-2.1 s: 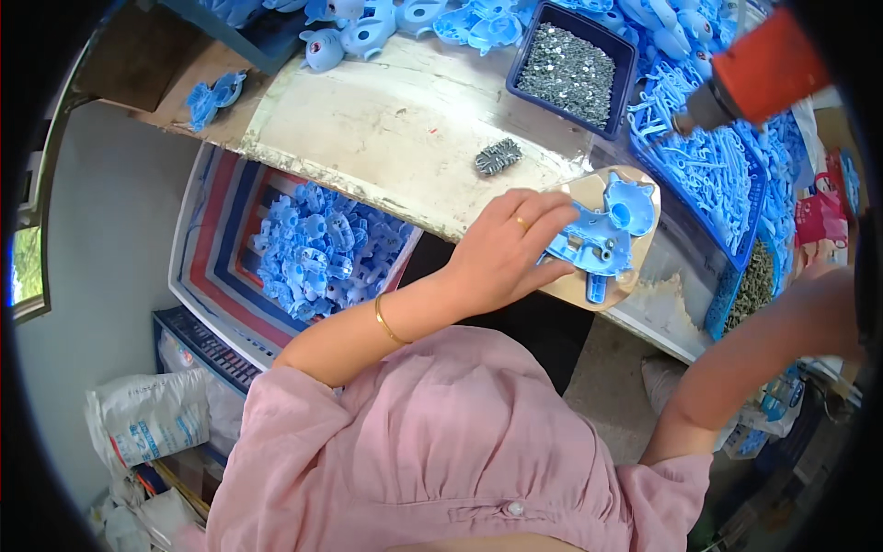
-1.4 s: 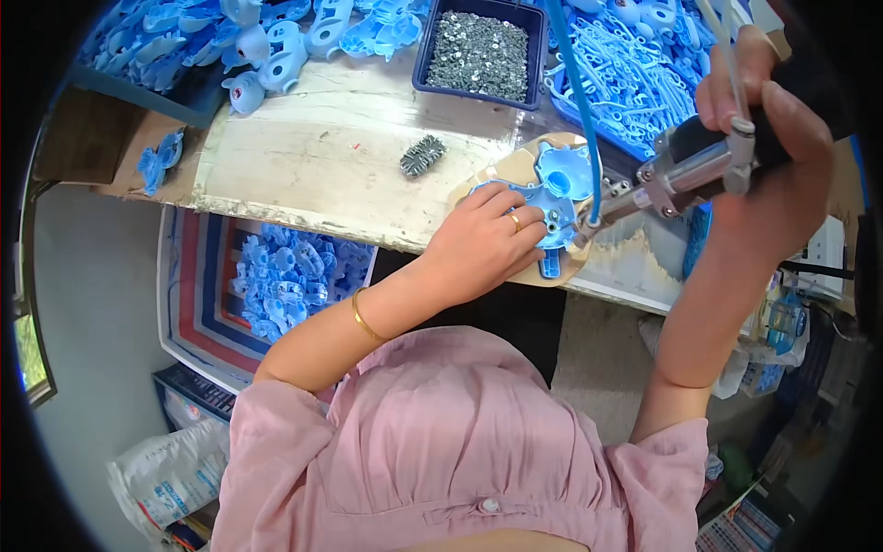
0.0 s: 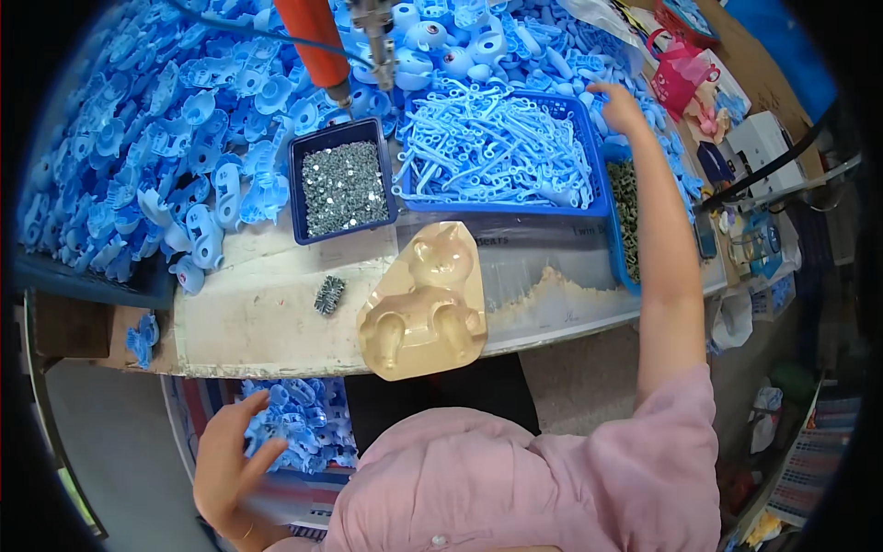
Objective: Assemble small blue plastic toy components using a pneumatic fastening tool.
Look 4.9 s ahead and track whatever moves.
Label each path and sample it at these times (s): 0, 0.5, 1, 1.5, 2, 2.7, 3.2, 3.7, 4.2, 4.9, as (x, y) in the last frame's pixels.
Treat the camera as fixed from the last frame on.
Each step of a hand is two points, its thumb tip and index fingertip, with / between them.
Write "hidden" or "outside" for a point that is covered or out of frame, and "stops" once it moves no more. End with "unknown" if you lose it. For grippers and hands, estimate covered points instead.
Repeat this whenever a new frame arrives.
blue toy body shell: hidden hidden hidden hidden hidden hidden (445, 26) (475, 278) (407, 308) (417, 302)
small blue toy leg: hidden hidden (534, 300) (418, 303) (392, 326) (392, 339) stops
small blue toy leg: hidden hidden hidden hidden (461, 318) (456, 336) stops
left hand: (284, 448)/(261, 401) (396, 386)/(400, 352) (493, 332)/(515, 309) (400, 331)/(401, 309) (400, 371)/(401, 345) (398, 364)/(405, 347) (400, 362)/(405, 348) (400, 371)/(404, 355) stops
right hand: (595, 97)/(585, 85) (610, 100)/(606, 89) (549, 231)/(538, 235) (614, 123)/(617, 117) (468, 308)/(456, 293) (425, 76)/(423, 63) (493, 24)/(482, 25) (562, 282)/(560, 264) (473, 341)/(439, 332) (460, 343)/(428, 333)

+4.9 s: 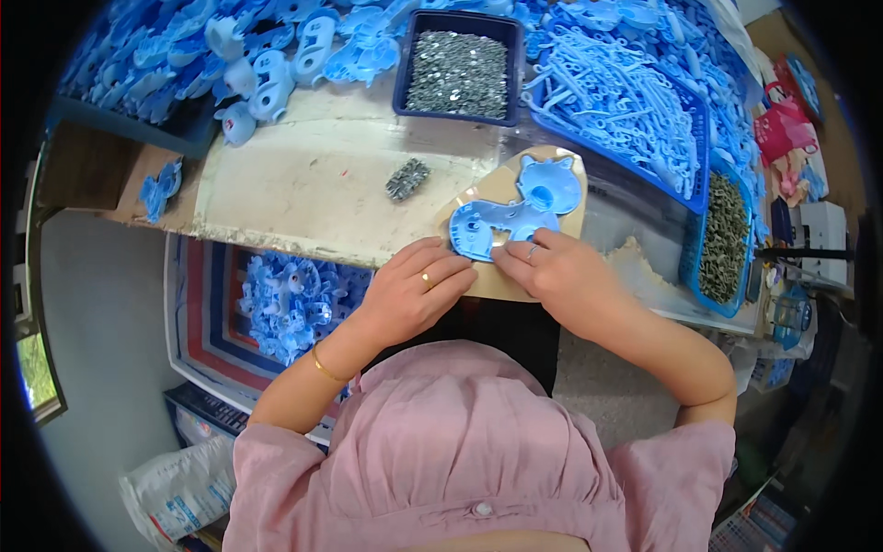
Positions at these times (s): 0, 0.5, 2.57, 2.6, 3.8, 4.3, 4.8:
thin blue linkage rod: hidden hidden (565, 255) (563, 256) (502, 229) stops
left hand: (457, 287)/(470, 272) (476, 286)/(496, 274) (584, 260)/(567, 252) (582, 261)/(566, 252) (481, 237)/(482, 203) (481, 238)/(476, 224) (489, 233)/(479, 217)
right hand: (531, 278)/(503, 256) (641, 112)/(641, 106) (604, 251)/(598, 244) (604, 251)/(597, 245) (539, 235)/(542, 214) (538, 244)/(534, 228) (526, 174)/(534, 144)

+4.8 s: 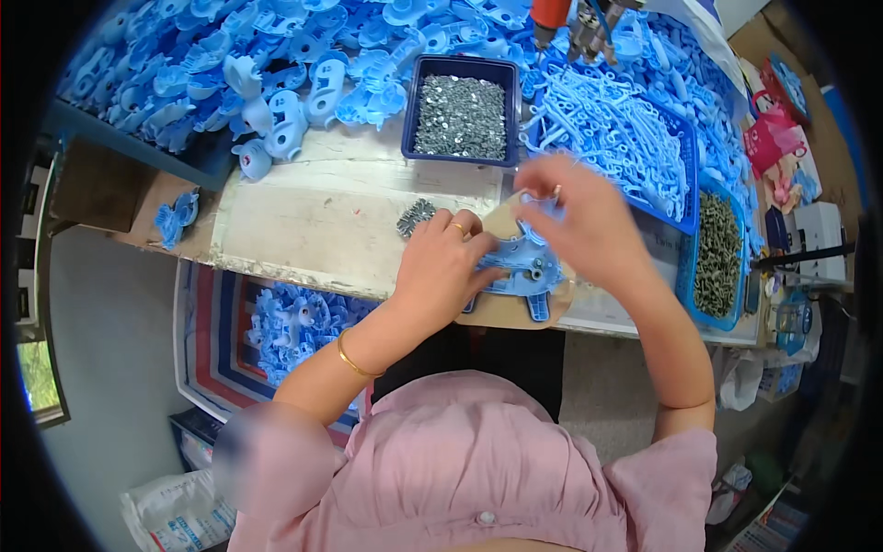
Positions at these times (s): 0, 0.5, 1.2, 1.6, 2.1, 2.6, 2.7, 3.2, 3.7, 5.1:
orange electric screwdriver: (549, 17) outside (601, 54) (621, 85) (580, 129) (569, 149) (566, 148) (569, 103) outside outside
black pneumatic fastening tool: (596, 28) (596, 28) (596, 28) hidden hidden hidden hidden hidden (674, 93) outside
blue toy body shell: (519, 259) (519, 259) (519, 259) (519, 259) (519, 259) (519, 259) (519, 259) (519, 259) (519, 259) (409, 324)
small blue toy leg: (538, 306) (538, 306) (538, 306) (538, 306) (538, 306) (538, 306) (538, 306) (538, 306) (538, 306) (382, 408)
left hand: (495, 266)/(486, 251) (476, 142)/(467, 130) (503, 195)/(492, 185) (515, 233)/(507, 219) (495, 284)/(484, 217) (491, 290)/(482, 225) (493, 289)/(484, 223) (485, 291)/(472, 223) (519, 307)/(522, 269) (371, 381)/(367, 354)
right hand: (528, 210)/(535, 182) outside (537, 78)/(528, 39) (541, 124)/(530, 61) (481, 187)/(480, 148) (472, 203)/(479, 178) (468, 207)/(477, 187) (532, 155)/(526, 140) unknown

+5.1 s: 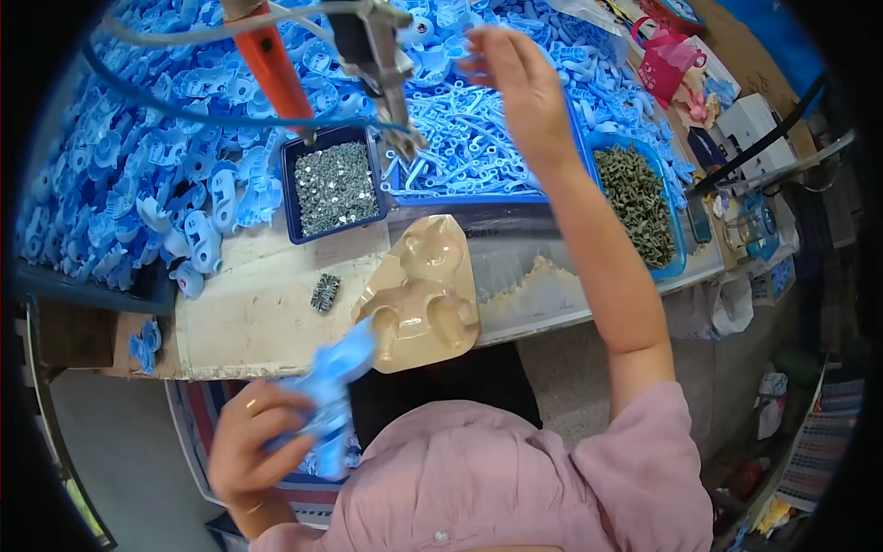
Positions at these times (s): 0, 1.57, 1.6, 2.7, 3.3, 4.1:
blue toy body shell: hidden hidden hidden hidden (435, 271) (424, 292)
small blue toy leg: hidden (406, 303) (391, 308) (395, 317) (390, 319) hidden
left hand: (317, 439)/(307, 418) (407, 337)/(413, 307) (390, 340)/(395, 311) (394, 349)/(399, 328) (395, 362)/(400, 346) (402, 364)/(408, 349)
right hand: (491, 47)/(478, 40) (623, 125)/(616, 109) (624, 118)/(620, 102) (436, 78)/(432, 76) (482, 309)/(455, 306) (461, 332)/(439, 325)

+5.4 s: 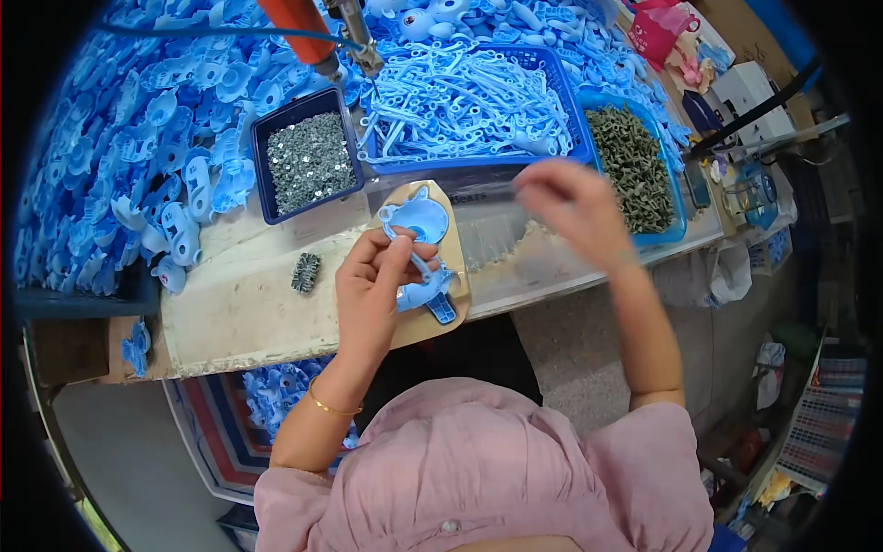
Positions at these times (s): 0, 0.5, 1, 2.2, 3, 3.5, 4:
thin blue linkage rod: (410, 253) (424, 272) (440, 256) (401, 281) stops
small dark metal spring: hidden hidden (494, 218) (439, 266) hidden hidden hidden
left hand: (404, 240)/(413, 228) (430, 280)/(434, 262) (452, 260)/(448, 254) (403, 306)/(386, 266) (383, 293)/(374, 284) (386, 290)/(377, 289) (383, 285)/(373, 278)
right hand: (533, 194)/(530, 182) (621, 140)/(620, 132) (506, 209)/(497, 202) (441, 271)/(433, 256) (437, 276)/(430, 264) (438, 268)/(436, 256) (330, 215)/(322, 160)

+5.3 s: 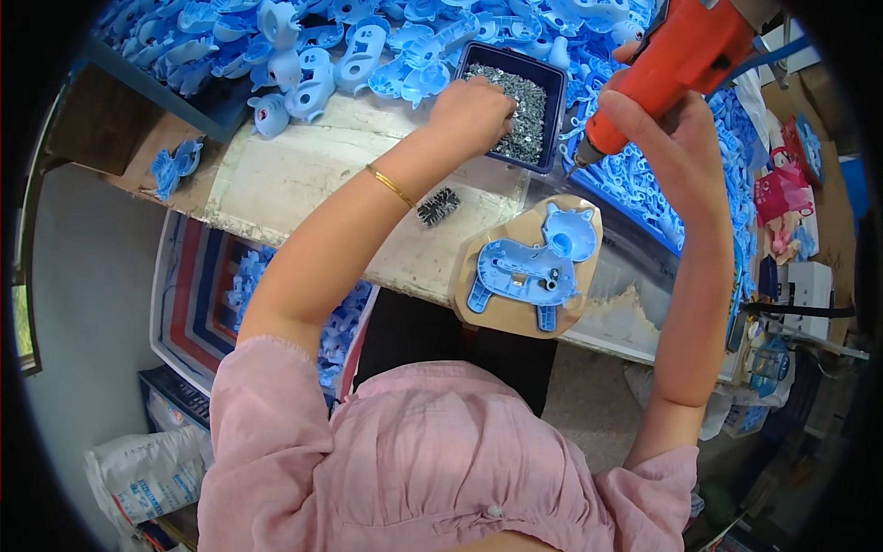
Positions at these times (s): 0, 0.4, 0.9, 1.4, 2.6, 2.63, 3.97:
orange electric screwdriver: (669, 72) (675, 91) (689, 128) (692, 132) (617, 163) (618, 164) (558, 67)
left hand: (504, 130)/(497, 118) (529, 183)/(522, 171) (542, 240)/(541, 227) (540, 247)/(542, 235) (506, 292)/(518, 227) (507, 291)/(518, 227) (529, 313)/(537, 293)
right hand: (603, 100)/(614, 61) (617, 125)/(604, 59) (611, 147)/(601, 100) (618, 151)/(603, 103) (530, 201)/(530, 169) (529, 202)/(530, 170) unknown

